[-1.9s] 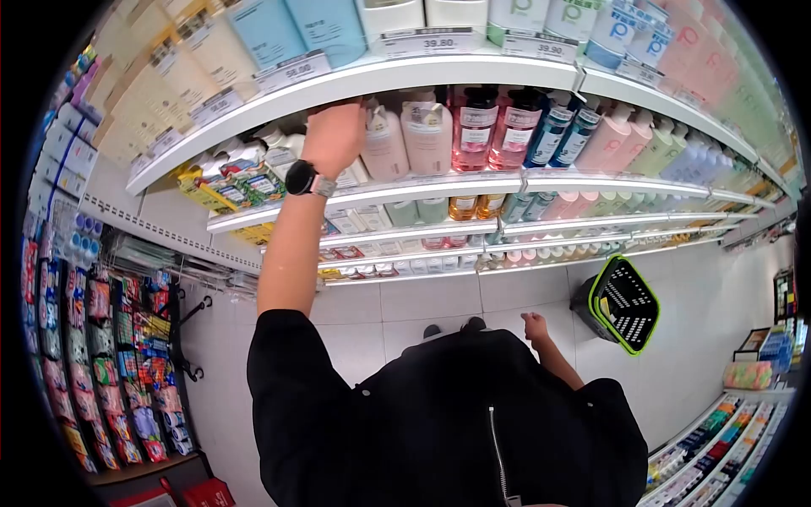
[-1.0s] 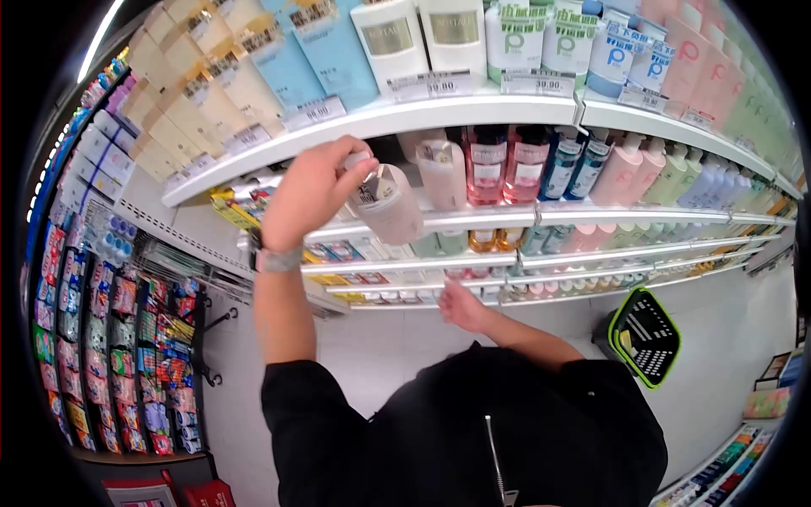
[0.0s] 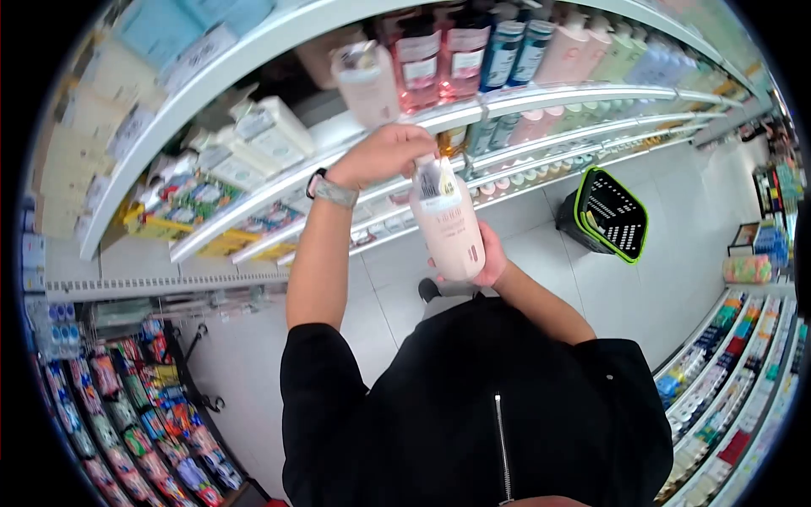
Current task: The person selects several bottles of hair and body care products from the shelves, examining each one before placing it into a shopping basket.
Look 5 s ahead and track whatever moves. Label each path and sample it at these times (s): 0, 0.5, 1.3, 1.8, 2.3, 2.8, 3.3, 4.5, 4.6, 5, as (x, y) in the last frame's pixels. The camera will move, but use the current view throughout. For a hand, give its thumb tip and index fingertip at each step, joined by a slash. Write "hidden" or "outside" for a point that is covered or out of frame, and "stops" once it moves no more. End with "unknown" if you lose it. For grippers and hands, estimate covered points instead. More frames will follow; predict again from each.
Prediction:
pale pink bottle with neck tag: (447, 223) (619, 245) (678, 196) (654, 188) (654, 210) (654, 210) (672, 211) hidden hidden hidden
left hand: (431, 145)/(435, 157) (621, 218)/(610, 212) (647, 209)/(641, 203) (621, 212)/(614, 208) (613, 235)/(610, 232) (603, 242)/(602, 240) (591, 236)/(588, 233) (570, 370)/(565, 366) (569, 382)/(563, 382) (563, 373)/(561, 373)
right hand: (472, 215)/(433, 223) (584, 236)/(564, 229) (652, 266)/(650, 264) (654, 235)/(652, 234) (646, 245)/(644, 246) (647, 250)/(645, 250) (675, 245)/(674, 244) (640, 261)/(640, 263) (632, 276)/(633, 278) (588, 321)/(589, 323)

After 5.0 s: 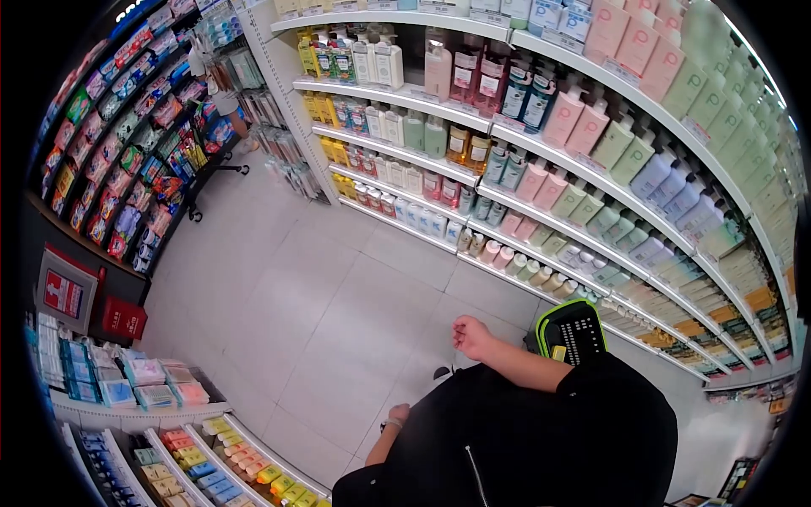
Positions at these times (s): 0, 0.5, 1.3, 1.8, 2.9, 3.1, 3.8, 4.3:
dark blue pump bottle: (516, 89) (516, 89) (516, 89) (518, 95) (521, 81) (513, 93) (493, 147) (517, 206)
left hand: (410, 406)/(410, 408) (384, 374)/(375, 365) (461, 145)/(455, 146) (523, 73)/(520, 67) (524, 72)/(533, 62) (519, 55)/(527, 51) (509, 92)/(515, 97) (550, 153)/(560, 158)
right hand: (456, 322)/(456, 325) (444, 252)/(444, 254) (479, 198)/(478, 199) (522, 215)/(520, 213) (495, 184)/(486, 182) (512, 163)/(494, 153) (502, 162)/(485, 146) (520, 229)/(510, 206)

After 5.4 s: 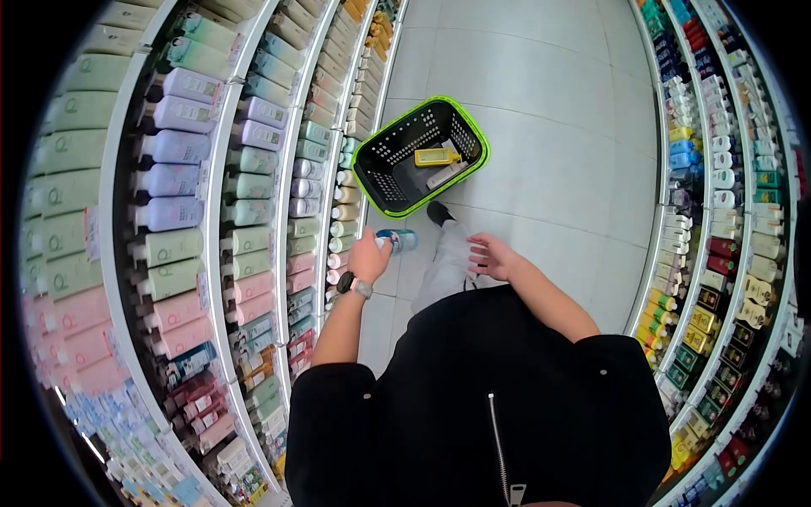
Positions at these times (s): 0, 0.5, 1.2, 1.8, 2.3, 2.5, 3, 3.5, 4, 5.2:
dark blue pump bottle: (397, 241) (394, 179) (417, 172) (427, 172) stops
left hand: (389, 241)/(373, 239) (385, 173)/(372, 178) (413, 164)/(404, 171) (442, 147)/(439, 155) (408, 190)/(415, 194) (408, 189)/(415, 196) (481, 255)/(484, 252) (576, 293)/(577, 287) (502, 303)/(503, 299) (203, 380)/(198, 378)
right hand: (473, 237)/(466, 241) (497, 164)/(499, 168) (494, 151)/(495, 153) (481, 122)/(480, 132) (451, 81)/(444, 90) (428, 67)/(420, 75) (430, 151)/(429, 167) (480, 258)/(482, 266) (426, 255)/(428, 263) (297, 314)/(293, 311)

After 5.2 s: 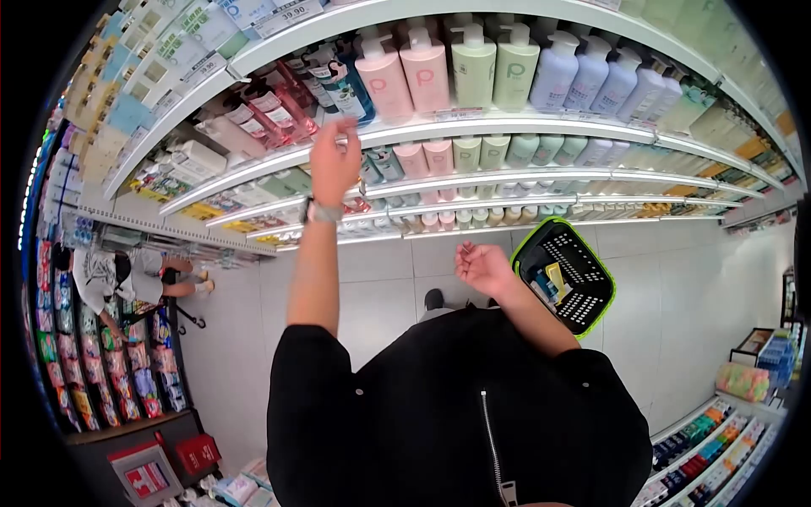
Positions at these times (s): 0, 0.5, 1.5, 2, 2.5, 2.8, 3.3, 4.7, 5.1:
pink pump bottle with P logo: (384, 85) (389, 82) (394, 91) (434, 173) (444, 181) (455, 188) (464, 194) (572, 257) (587, 278)
left hand: (357, 137)/(356, 128) (385, 58)/(364, 47) (390, 50)/(358, 53) (418, 99)/(398, 111) (433, 109)/(423, 117) (449, 114)/(445, 124) (468, 124)/(467, 122) (609, 243)/(597, 223) (595, 275)/(590, 261)
right hand: (472, 256)/(468, 245) (471, 251)/(471, 240) (462, 228)/(450, 229) (472, 188)/(430, 188) (481, 200)/(436, 194) (487, 210)/(443, 201) (489, 219)/(449, 208) (583, 268)/(569, 262) (588, 315)/(579, 312)

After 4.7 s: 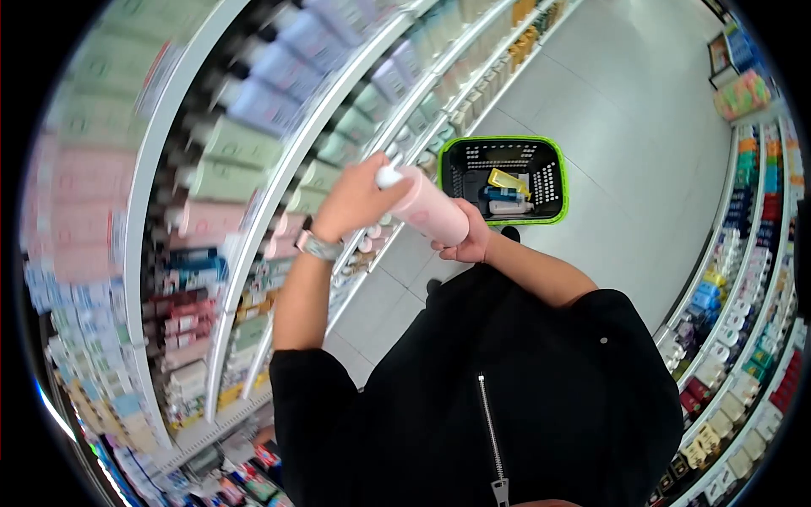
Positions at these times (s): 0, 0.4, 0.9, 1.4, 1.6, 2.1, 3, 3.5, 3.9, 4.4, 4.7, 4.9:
pink pump bottle with P logo: (427, 207) (489, 184) (473, 204) (478, 209) (487, 205) (496, 209) stops
left hand: (410, 184)/(388, 177) (488, 178)/(472, 171) (477, 206)/(470, 199) (479, 211)/(477, 203) (480, 212)/(483, 202) (461, 228)/(462, 225) (475, 358)/(473, 350) (523, 391)/(521, 381) (531, 369)/(532, 361) (622, 240)/(615, 245) (609, 221)/(604, 228) (529, 197)/(524, 201)
right hand: (449, 201)/(428, 214) (530, 207)/(520, 212) (550, 245)/(544, 245) (538, 232)/(533, 229) (534, 223)/(529, 220) (527, 163)/(524, 164) (479, 319)/(475, 330) (529, 376)/(521, 383) (553, 350)/(540, 357) (620, 200)/(604, 207) (592, 182)/(589, 187) (570, 178)/(571, 181)

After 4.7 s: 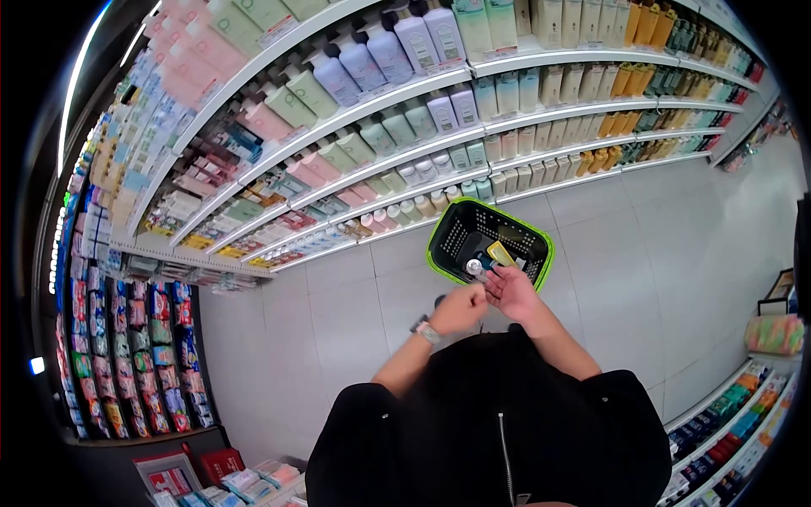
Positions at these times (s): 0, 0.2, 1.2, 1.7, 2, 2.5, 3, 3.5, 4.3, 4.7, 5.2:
lavender pump bottle: (335, 79) (335, 79) (335, 79) (335, 80) (322, 78) (366, 138) (391, 165) (453, 236) (478, 246) stops
left hand: (483, 301)/(475, 303) (432, 238)/(426, 238) (333, 46)/(324, 42) (328, 50)/(321, 46) (316, 53)/(310, 55) (334, 76)/(334, 74) (373, 121)/(372, 116) (449, 233)/(453, 223) (480, 248)/(477, 237) (458, 256)/(454, 247) (432, 320)/(432, 319)
right hand: (501, 269)/(496, 271) (493, 257)/(493, 260) (476, 219)/(474, 222) (465, 216)/(463, 221) (450, 209)/(449, 213) (389, 136)/(366, 137) (411, 167)/(391, 167) (456, 265)/(454, 270) (501, 312)/(496, 304) (529, 285)/(522, 277) (512, 235)/(502, 233)

